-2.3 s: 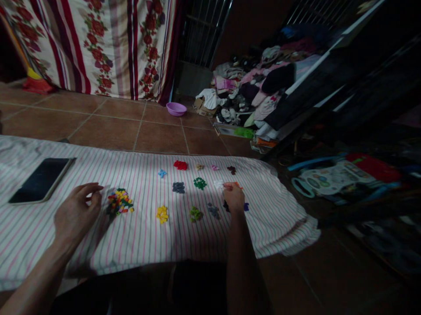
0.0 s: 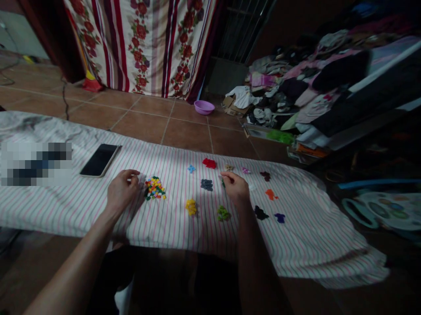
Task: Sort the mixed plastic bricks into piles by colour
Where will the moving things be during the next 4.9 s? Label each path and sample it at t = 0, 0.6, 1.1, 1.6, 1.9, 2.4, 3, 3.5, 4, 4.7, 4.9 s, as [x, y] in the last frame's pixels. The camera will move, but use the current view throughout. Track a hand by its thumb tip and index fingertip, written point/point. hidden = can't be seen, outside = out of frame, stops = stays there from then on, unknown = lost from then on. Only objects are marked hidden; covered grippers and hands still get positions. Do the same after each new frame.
small white brick: hidden hidden hidden hidden [176, 176] [242, 176] [253, 183] hidden hidden hidden hidden
left hand: [134, 177]/[139, 175] [137, 180]/[140, 180] [135, 180]/[138, 181] [134, 180]/[138, 181] [136, 180]/[138, 181] [135, 178]/[135, 179] [137, 177]/[137, 180] [137, 177]/[139, 180] [139, 178]/[139, 180] [137, 184]/[143, 184] [139, 185]/[143, 184]
right hand: [226, 178]/[220, 174] [160, 194]/[157, 196] [159, 195]/[158, 195] [157, 193]/[155, 195] [181, 180]/[174, 180] [245, 178]/[241, 174] [257, 191]/[250, 181] [252, 191]/[244, 183] [240, 179]/[235, 172] [154, 194]/[149, 194] [149, 194]/[145, 194]

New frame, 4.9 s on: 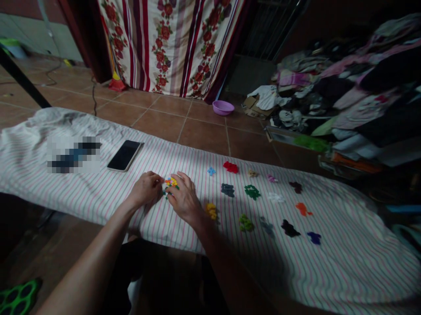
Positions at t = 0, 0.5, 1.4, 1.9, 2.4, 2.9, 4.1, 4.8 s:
right hand: [169, 194]/[165, 193] [167, 191]/[163, 195] [167, 191]/[164, 193] [164, 191]/[162, 193] [166, 187]/[163, 191] [164, 191]/[161, 190] [172, 183]/[165, 185] [216, 173]/[216, 169]

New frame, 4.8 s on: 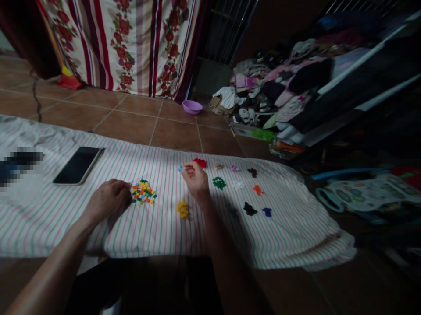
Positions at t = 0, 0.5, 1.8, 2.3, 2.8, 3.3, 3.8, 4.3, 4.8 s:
small white brick: [184, 168] [237, 174] [240, 183] [240, 182] hidden hidden hidden hidden hidden
right hand: [183, 170]/[183, 167] [239, 176]/[237, 173] [246, 186]/[240, 179] [243, 185]/[238, 177] [210, 175]/[207, 170] [150, 195]/[144, 196] [141, 199]/[136, 198] [137, 199]/[136, 199] [144, 191]/[141, 193]

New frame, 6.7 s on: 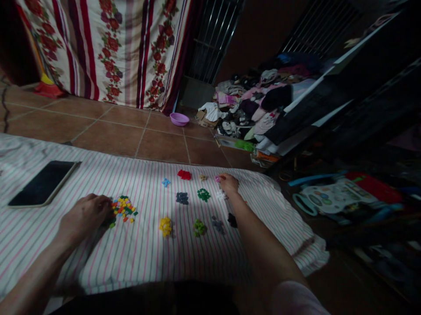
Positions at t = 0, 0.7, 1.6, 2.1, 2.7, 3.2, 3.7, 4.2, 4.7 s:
left hand: [107, 202]/[108, 206] [107, 202]/[108, 204] [108, 202]/[109, 204] [108, 202]/[109, 205] [109, 203]/[110, 206] [107, 204]/[109, 206] [101, 205]/[105, 205] stops
right hand: [222, 180]/[217, 177] [225, 180]/[224, 175] [219, 183]/[219, 178] [220, 180]/[218, 175] [225, 184]/[220, 179] [231, 193]/[221, 192] [187, 185]/[180, 185] [131, 202]/[123, 205] [131, 200]/[126, 202]

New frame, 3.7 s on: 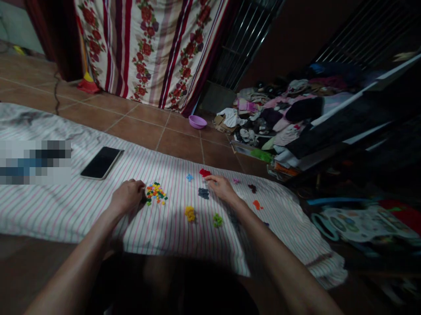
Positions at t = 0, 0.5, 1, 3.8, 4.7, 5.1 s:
right hand: [210, 182]/[203, 182] [163, 189]/[156, 190] [162, 188]/[158, 189] unknown

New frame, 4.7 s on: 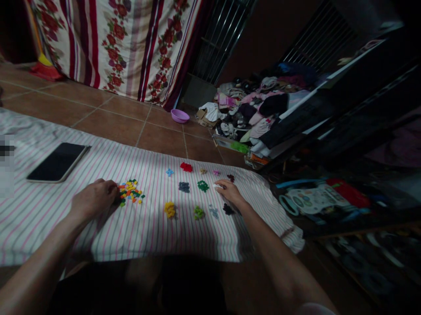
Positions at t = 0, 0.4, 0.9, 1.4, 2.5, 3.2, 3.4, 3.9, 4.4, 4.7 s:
small orange brick: hidden hidden hidden hidden hidden hidden hidden [135, 189] [149, 184] [156, 184]
left hand: [117, 187]/[115, 191] [116, 187]/[115, 191] [116, 187]/[115, 190] [115, 187]/[115, 191] [108, 190]/[112, 192] stops
right hand: [216, 188]/[214, 185] [216, 186]/[214, 186] [225, 184]/[222, 182] [221, 194]/[222, 186] [158, 194]/[151, 194] [138, 190]/[134, 190] [136, 190]/[134, 190] [135, 191]/[133, 190] [143, 184]/[141, 182] [150, 182]/[147, 181]

